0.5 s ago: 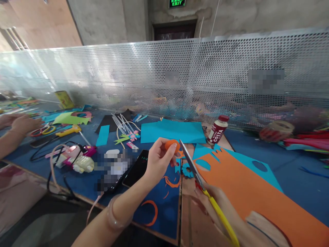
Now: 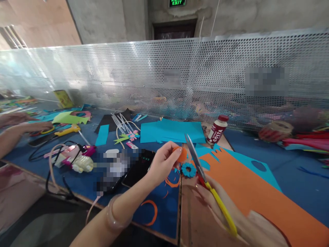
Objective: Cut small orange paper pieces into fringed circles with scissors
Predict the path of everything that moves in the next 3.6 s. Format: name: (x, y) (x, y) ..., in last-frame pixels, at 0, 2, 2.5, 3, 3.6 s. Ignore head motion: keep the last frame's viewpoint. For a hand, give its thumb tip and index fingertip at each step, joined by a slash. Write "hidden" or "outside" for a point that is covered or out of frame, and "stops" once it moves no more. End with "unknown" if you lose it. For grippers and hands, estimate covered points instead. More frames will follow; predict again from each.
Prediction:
small orange paper circle: (180, 154) (179, 154) (177, 150) (176, 149) (176, 147)

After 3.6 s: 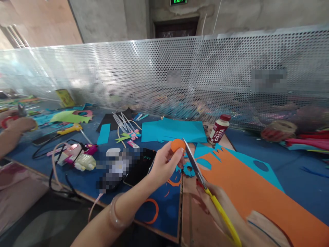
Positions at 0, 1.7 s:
left hand: (183, 148)/(182, 154) (187, 152)/(189, 168)
right hand: (194, 185)/(199, 197) (191, 186)/(188, 179)

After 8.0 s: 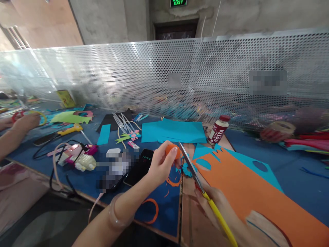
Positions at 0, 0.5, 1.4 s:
small orange paper circle: (173, 151) (178, 145) (182, 152)
left hand: (176, 146)/(177, 157) (182, 147)/(181, 150) (182, 149)/(180, 161)

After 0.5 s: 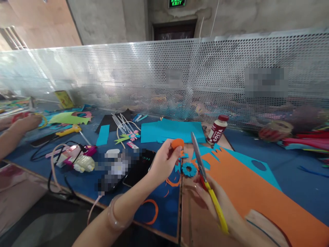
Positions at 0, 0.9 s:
small orange paper circle: (177, 145) (181, 152)
left hand: (182, 147)/(181, 150) (182, 149)/(180, 160)
right hand: (193, 182)/(195, 184) (189, 186)/(195, 192)

